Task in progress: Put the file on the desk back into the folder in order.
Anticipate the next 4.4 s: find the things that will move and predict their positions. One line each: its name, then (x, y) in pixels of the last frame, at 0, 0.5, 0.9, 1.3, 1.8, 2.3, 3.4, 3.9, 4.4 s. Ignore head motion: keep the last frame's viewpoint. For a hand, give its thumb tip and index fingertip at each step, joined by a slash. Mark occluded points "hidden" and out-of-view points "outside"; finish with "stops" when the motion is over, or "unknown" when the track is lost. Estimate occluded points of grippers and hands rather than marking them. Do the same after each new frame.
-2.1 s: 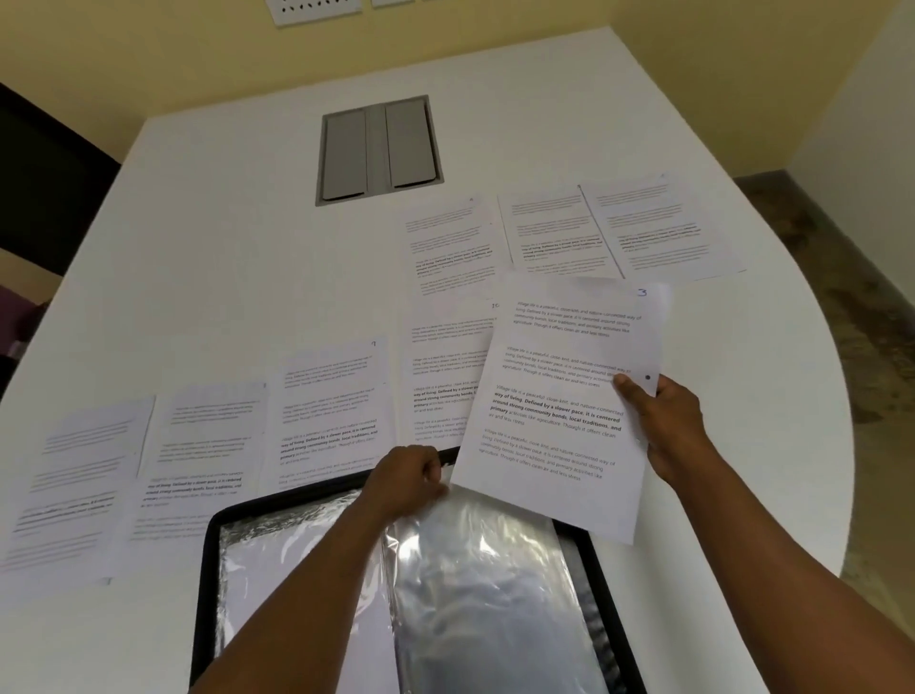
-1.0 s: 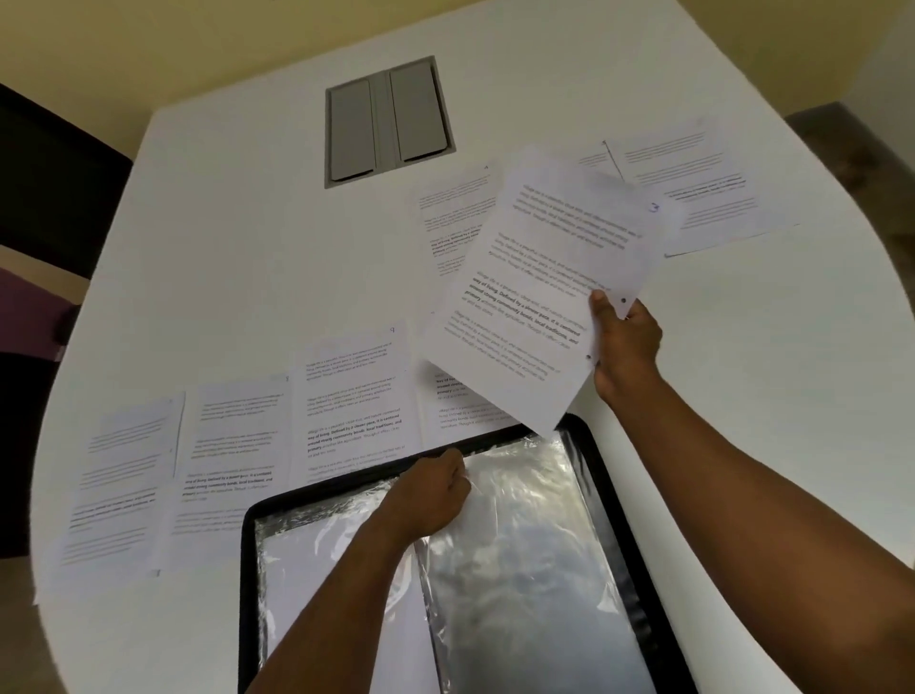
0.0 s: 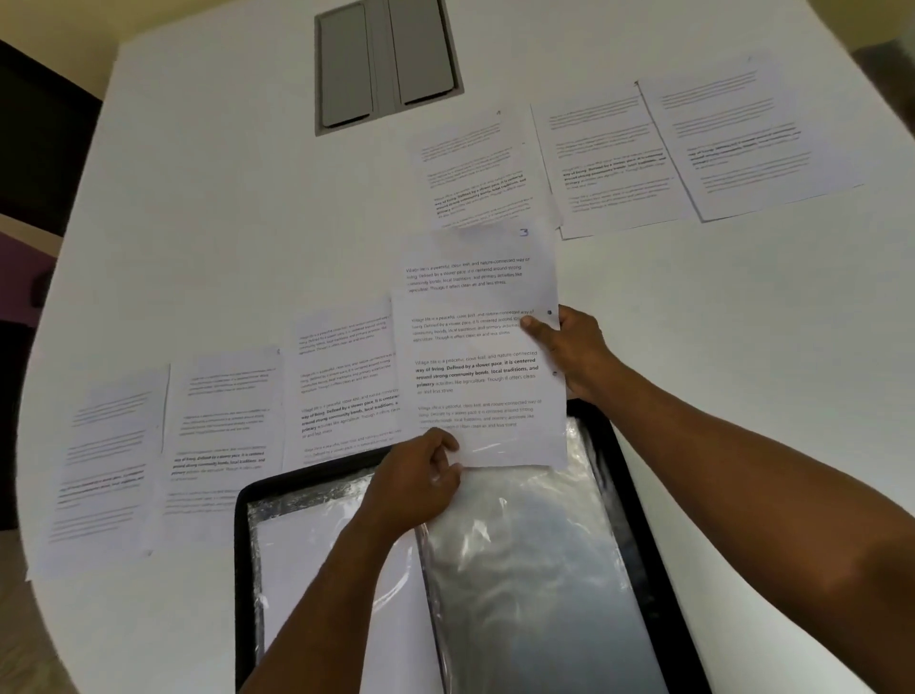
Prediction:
printed sheet numbered 3: (479, 346) (479, 339) (463, 375) (481, 423) (506, 472) (510, 520) (540, 633) outside outside
clear plastic sleeve: (536, 572) (531, 570) (530, 566) (528, 568) (529, 567) (526, 569) (539, 625) outside outside
left hand: (456, 469)/(455, 454) (430, 455)/(444, 449) (442, 447)/(454, 439) (454, 453)/(460, 449) (473, 456)/(476, 462) (473, 454)/(475, 458) (463, 468)/(468, 466) (541, 616)/(515, 547) outside/(334, 640)
right hand: (521, 319)/(528, 312) (524, 315)/(524, 308) (490, 334)/(492, 325) (502, 385)/(505, 374) (521, 400)/(530, 393) (507, 395)/(507, 393) (552, 445)/(586, 482) (530, 550)/(525, 554) (330, 609)/(326, 622)

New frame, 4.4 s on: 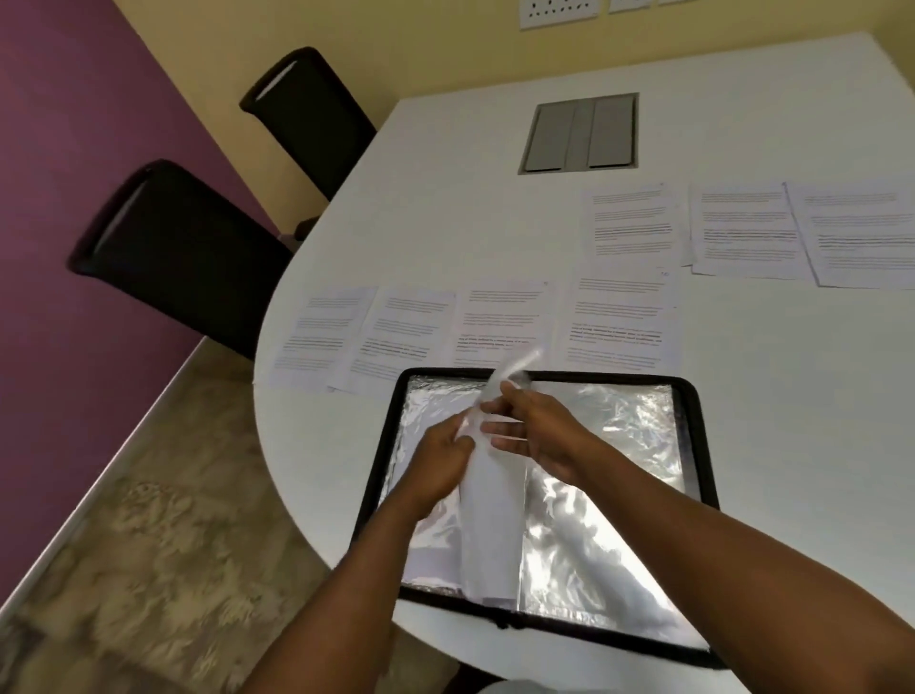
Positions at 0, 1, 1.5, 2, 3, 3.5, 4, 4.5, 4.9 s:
printed sheet numbered 3: (490, 494) (454, 485) (456, 489) (450, 474) stops
printed sheet numbered 4: (633, 226) (633, 226) (633, 226) (633, 226) (633, 221) (653, 175) (644, 241) (633, 410) (649, 432)
clear plastic sleeve: (490, 494) (455, 486) (457, 487) (450, 473) stops
left hand: (467, 441)/(489, 413) (459, 463)/(450, 421) (470, 473)/(464, 435) (534, 371)/(521, 352) (622, 249)/(584, 239) (616, 216)/(585, 213) (584, 273)/(575, 245) (559, 449)/(555, 409) (559, 468)/(559, 448)
right hand: (500, 385)/(487, 403) (464, 500)/(472, 442) (461, 492)/(475, 448) (559, 369)/(578, 354) (680, 253)/(701, 244) (695, 213)/(697, 211) (697, 294)/(702, 289) (690, 414)/(687, 414) (716, 434)/(710, 430)

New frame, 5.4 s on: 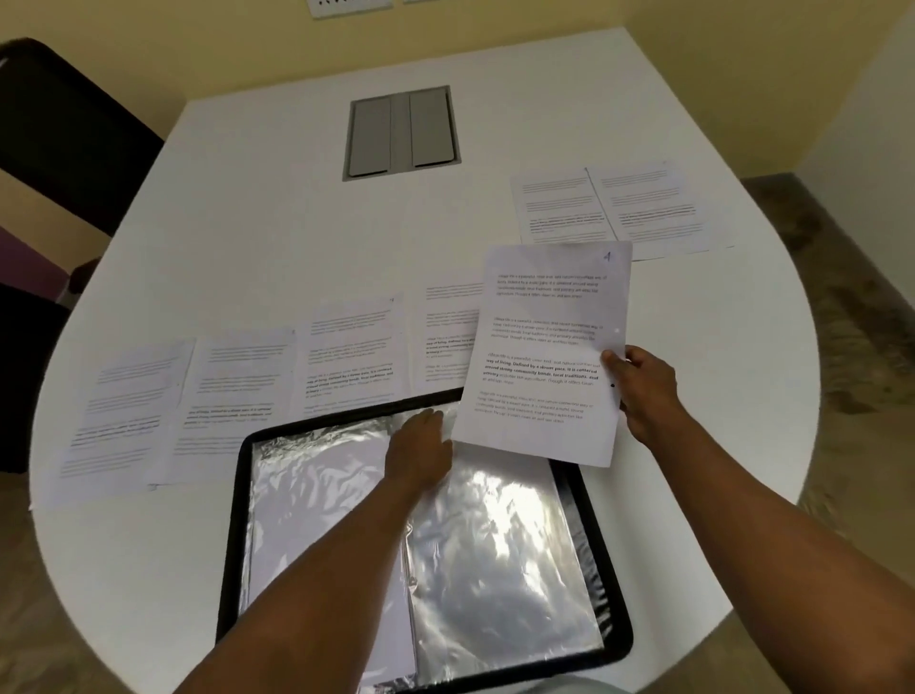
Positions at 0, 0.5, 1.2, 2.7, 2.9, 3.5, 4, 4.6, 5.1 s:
printed sheet numbered 4: (546, 352) (544, 285) (545, 276) (460, 316) (456, 318) (453, 380) (475, 422) (480, 473) (486, 505)
left hand: (448, 439)/(443, 426) (455, 423)/(448, 415) (449, 407)/(448, 406) (440, 417)/(440, 404) (419, 412)/(424, 414) (446, 409)/(451, 410) stops
right hand: (602, 354)/(601, 348) (593, 302)/(592, 296) (591, 295)/(590, 288) (506, 321)/(504, 313) (502, 323)/(500, 316) (493, 375)/(486, 368) (490, 378)/(498, 375) (490, 394)/(488, 386) (476, 404)/(474, 410)

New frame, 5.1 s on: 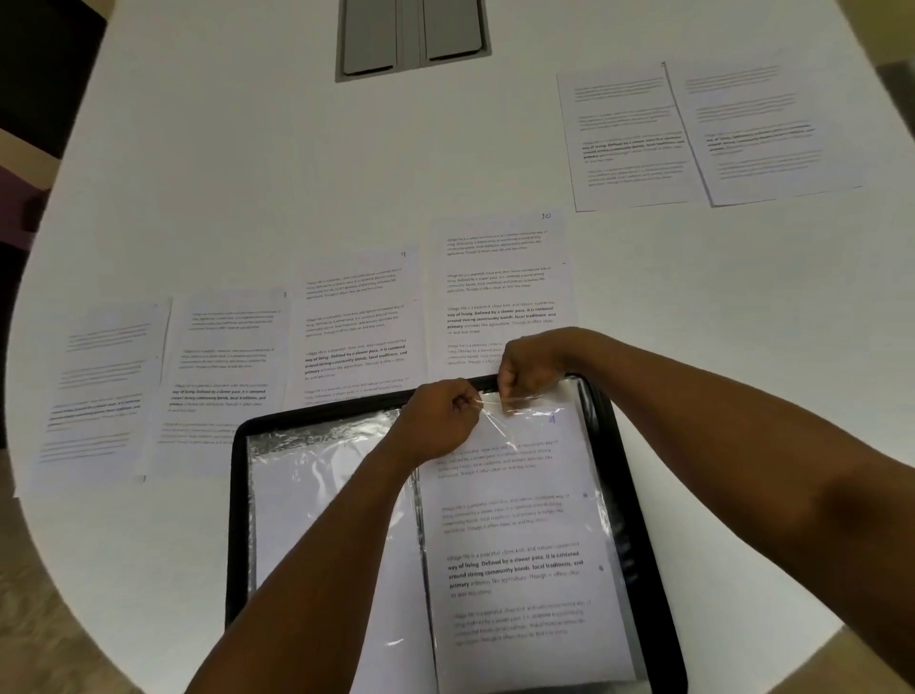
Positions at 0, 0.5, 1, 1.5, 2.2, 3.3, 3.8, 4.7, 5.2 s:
printed sheet numbered 4: (523, 547) (525, 561) (505, 616) (332, 646) (324, 613) (331, 542) stops
printed sheet numbered 5: (629, 137) (629, 137) (629, 137) (629, 137) (629, 137) (629, 137) (629, 137) (596, 135) (620, 135)
clear plastic sleeve: (523, 541) (525, 553) (504, 613) (333, 641) (326, 606) (331, 536) stops
left hand: (473, 406)/(480, 406) (465, 408)/(472, 405) (570, 544)/(515, 476) (272, 606)/(293, 558) (349, 609)/(335, 529) (555, 329)/(530, 304) (613, 197)/(600, 170) (576, 170)/(529, 166) (543, 167)/(540, 157)
right hand: (510, 407)/(506, 412) (550, 425)/(585, 457) (537, 472)/(518, 480) (380, 582)/(383, 565) (387, 647)/(371, 573) (599, 318)/(619, 291) (644, 206)/(671, 184) (655, 152)/(664, 146) (666, 195)/(668, 198)

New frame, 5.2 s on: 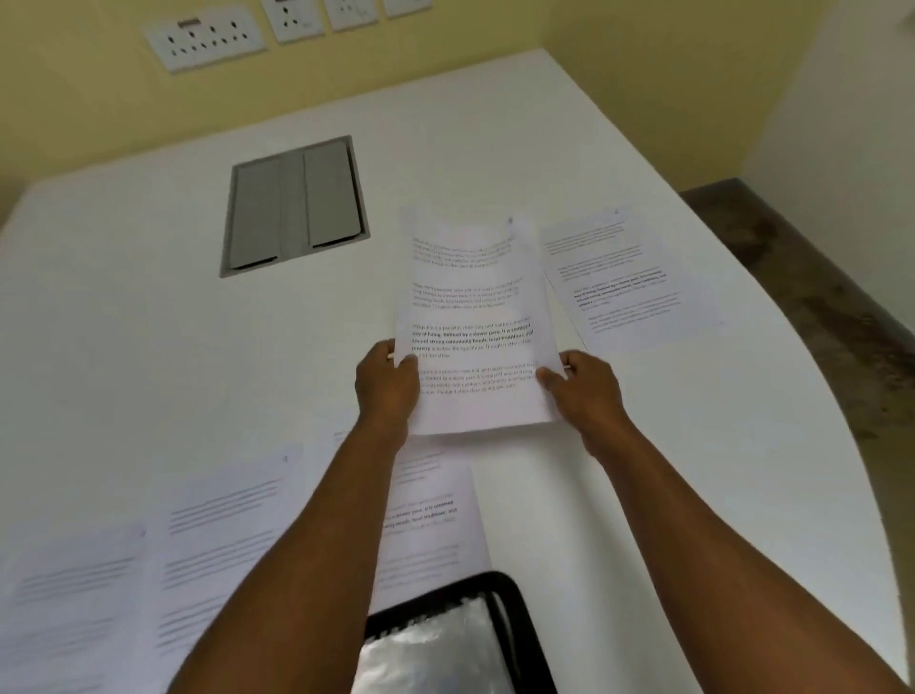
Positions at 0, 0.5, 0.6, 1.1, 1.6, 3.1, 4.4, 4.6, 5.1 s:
printed sheet numbered 5: (475, 323) (448, 566) (447, 617) outside (521, 645) (395, 421) (366, 510) (363, 525) (368, 532)
clear plastic sleeve: (436, 655) (436, 655) (436, 655) (436, 655) (436, 655) outside outside stops
left hand: (409, 355)/(408, 343) (358, 644)/(358, 607) outside/(347, 657) outside outside (350, 691)/outside (326, 680)/(332, 672) (326, 677)/(333, 673) (330, 681)/(331, 681)
right hand: (540, 367)/(544, 367) (555, 609)/(551, 599) (549, 654)/(547, 638) outside (598, 626)/(601, 603) (448, 434)/(455, 423) (407, 490)/(411, 474) (407, 502)/(406, 486) (410, 506)/(413, 490)

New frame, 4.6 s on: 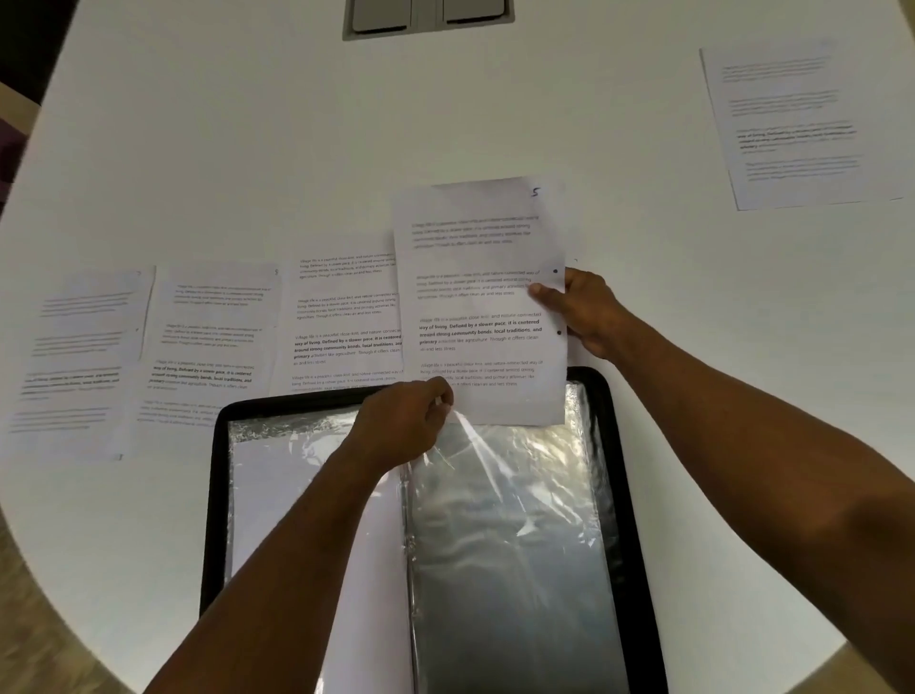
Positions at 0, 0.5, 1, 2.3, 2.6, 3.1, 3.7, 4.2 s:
printed sheet numbered 5: (480, 303) (483, 311) (480, 359) (493, 484) (503, 490) (513, 554) (517, 576) (478, 635)
clear plastic sleeve: (512, 551) (512, 545) (511, 544) (509, 543) (511, 543) (514, 550) (523, 595) outside
left hand: (445, 400)/(447, 401) (445, 406)/(442, 408) (473, 410)/(475, 414) (459, 402)/(465, 400) (467, 401)/(473, 401) (466, 399)/(473, 398) (477, 455)/(446, 392) (533, 601)/(510, 529)
right hand: (530, 289)/(527, 279) (532, 294)/(530, 286) (520, 332)/(519, 322) (524, 364)/(526, 356) (515, 362)/(509, 359) (518, 389)/(513, 403) (557, 496)/(590, 514) (506, 533)/(479, 547)

